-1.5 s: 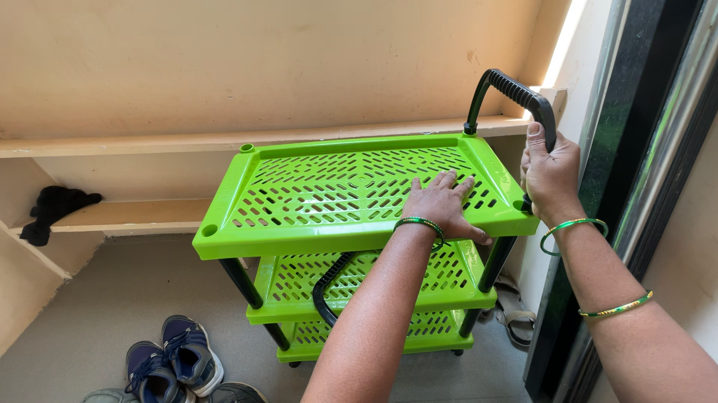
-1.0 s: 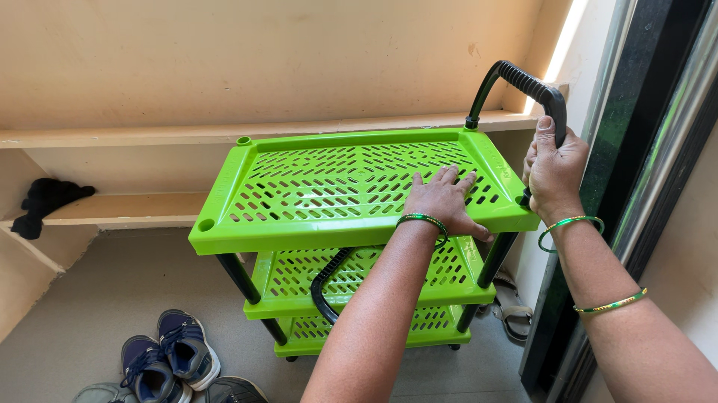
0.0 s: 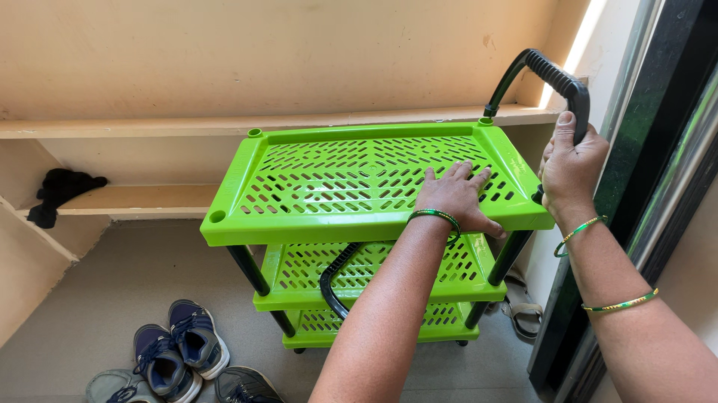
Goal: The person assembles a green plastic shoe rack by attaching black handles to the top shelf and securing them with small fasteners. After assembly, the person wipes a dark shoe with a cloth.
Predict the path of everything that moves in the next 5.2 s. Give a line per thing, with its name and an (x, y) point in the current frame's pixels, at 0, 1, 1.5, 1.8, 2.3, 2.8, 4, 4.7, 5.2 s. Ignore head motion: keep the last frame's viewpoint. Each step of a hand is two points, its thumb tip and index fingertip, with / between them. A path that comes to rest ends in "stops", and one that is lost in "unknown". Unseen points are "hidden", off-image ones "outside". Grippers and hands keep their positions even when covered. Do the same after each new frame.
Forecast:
black plastic U-shaped handle: (552, 74) (554, 69) (549, 69) (549, 67) (551, 77) (548, 74) (558, 75) (523, 81) (586, 46)
right hand: (564, 112)/(556, 139) (580, 101)/(572, 133) (568, 100)/(560, 131) (570, 95)/(566, 127) (567, 111)/(562, 142) (568, 110)/(562, 139) (575, 114)/(568, 145) (552, 119)/(551, 149) (606, 88)/(593, 132)

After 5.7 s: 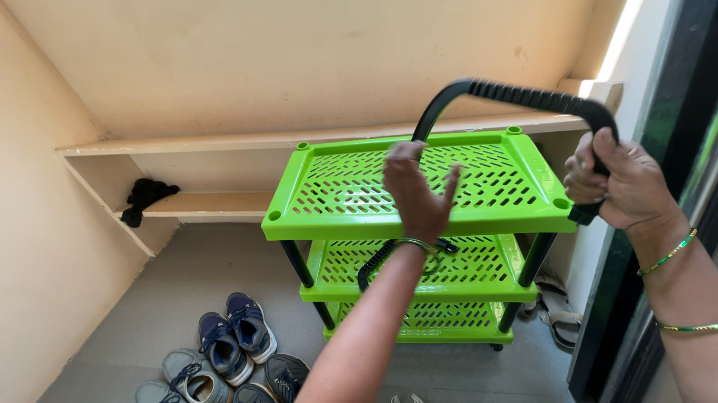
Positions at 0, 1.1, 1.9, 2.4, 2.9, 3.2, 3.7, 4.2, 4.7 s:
black plastic U-shaped handle: (522, 96) (303, 73) (279, 103) (276, 105) (270, 111) (268, 112) (287, 108) (281, 111) (298, 108)
left hand: (461, 163)/(424, 143) (286, 150)/(287, 160) (269, 163)/(269, 172) (273, 167)/(276, 176) (272, 175)/(279, 182) (279, 176)/(281, 180) (289, 178)/(285, 177) (288, 181)/(286, 187) (304, 154)/(265, 128)
right hand: (608, 129)/(590, 165) (433, 187)/(430, 189) (333, 208)/(339, 198) (334, 209)/(339, 200) (336, 208)/(340, 198) (337, 208)/(340, 198) (337, 206)/(341, 198) (325, 225)/(338, 201) (353, 239)/(330, 195)

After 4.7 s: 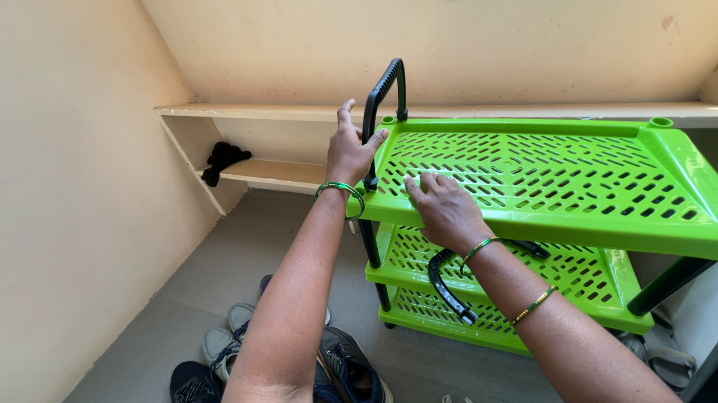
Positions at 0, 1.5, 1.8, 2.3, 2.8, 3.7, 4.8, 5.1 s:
black plastic U-shaped handle: (387, 79) (352, 83) (360, 80) (354, 90) (350, 92) (369, 85) (359, 90) (360, 92)
left hand: (386, 130)/(349, 99) (337, 94)/(335, 88) (348, 92)/(345, 83) (343, 108)/(340, 101) (342, 109)/(337, 101) (360, 110)/(360, 94) (351, 114)/(346, 102) (355, 115)/(352, 100)
right hand: (428, 226)/(409, 176) (433, 243)/(410, 187) (433, 244)/(412, 188) (434, 243)/(413, 187) stops

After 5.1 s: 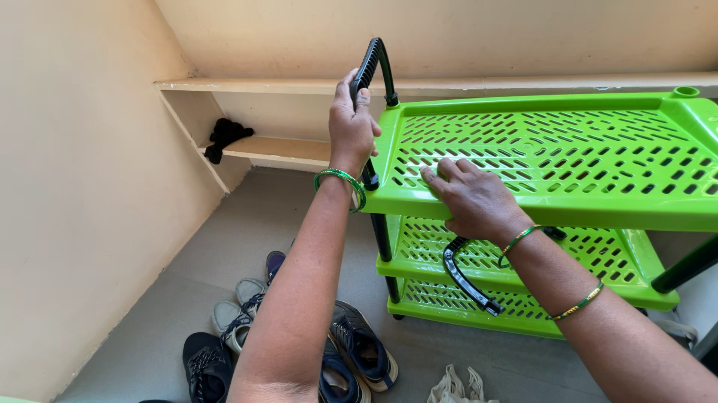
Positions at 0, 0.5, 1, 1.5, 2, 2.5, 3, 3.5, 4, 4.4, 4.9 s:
black plastic U-shaped handle: (368, 64) (380, 81) (366, 83) (366, 87) (314, 71) (408, 64) (431, 55) (486, 78) (468, 71) (475, 71) (474, 62)
left hand: (363, 90)/(360, 73) (325, 56)/(359, 50) (363, 51)/(379, 70) (363, 51)/(378, 73) (331, 49)/(359, 75) (358, 33)/(373, 65) (374, 46)/(397, 78) (400, 91)/(387, 72) (419, 136)/(377, 108) (425, 140)/(395, 118) (425, 143)/(393, 120)
right hand: (452, 223)/(422, 165) (488, 242)/(438, 176) (481, 241)/(438, 182) (477, 242)/(434, 182) (475, 231)/(433, 168) (462, 254)/(453, 183) (463, 105)/(447, 86) (394, 107)/(393, 88) (406, 70)/(409, 74) (396, 86)/(406, 80) (395, 91)/(400, 87)

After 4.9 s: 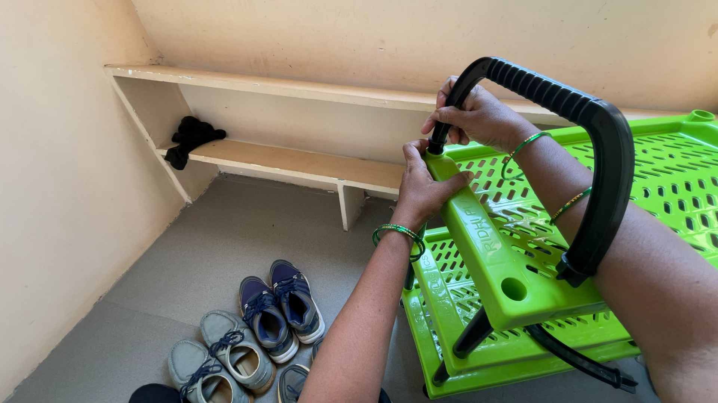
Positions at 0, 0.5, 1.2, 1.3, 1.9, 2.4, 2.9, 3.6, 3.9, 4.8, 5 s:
black plastic U-shaped handle: (538, 90) (518, 107) (526, 115) (528, 111) (535, 115) (540, 114) (513, 116) (494, 116) (482, 116) (432, 107) (437, 102)
left hand: (470, 176)/(427, 145) (445, 157)/(408, 131) (451, 153)/(435, 148) (457, 157)/(440, 148) (463, 175)/(447, 151) (460, 175)/(441, 149) (460, 175)/(441, 158) (441, 135)/(406, 87) (459, 105)/(454, 110) (448, 89)/(443, 106) (423, 88)/(440, 101)
right hand: (436, 112)/(441, 107) (430, 121)/(435, 115) (429, 92)/(444, 104) (428, 81)/(449, 100) (439, 85)/(458, 103) (439, 86)/(455, 101) (423, 93)/(445, 108) (452, 175)/(453, 123) (456, 182)/(448, 141) (460, 179)/(445, 141) (459, 178)/(440, 146)

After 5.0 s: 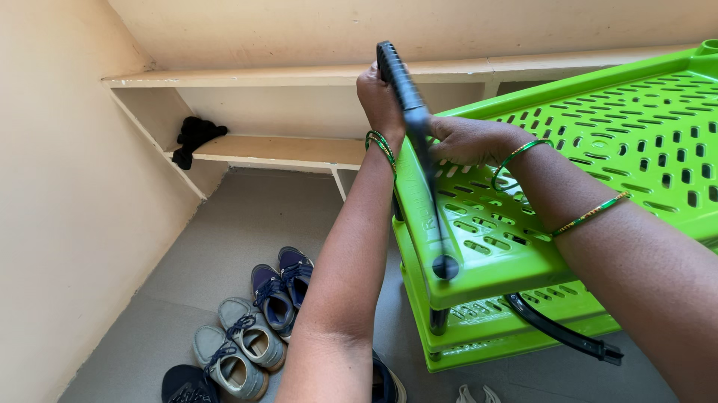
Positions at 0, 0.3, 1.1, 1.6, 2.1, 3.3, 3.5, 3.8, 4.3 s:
black plastic U-shaped handle: (399, 78) (382, 94) (404, 69) (399, 95) (404, 87) (418, 93) stops
left hand: (382, 66)/(402, 77) (409, 77)/(395, 95) (381, 60)/(384, 75) (424, 74)/(408, 84) (402, 64)/(400, 77) (446, 274)/(447, 245) (445, 273)/(447, 247) (446, 269)/(444, 252) (467, 259)/(446, 199)
right hand: (426, 160)/(407, 127) (434, 158)/(408, 129) (423, 160)/(402, 137) (418, 163)/(402, 148) (420, 153)/(402, 150) (445, 276)/(441, 250) (446, 276)/(446, 250) (447, 275)/(458, 261) (453, 263)/(462, 257)

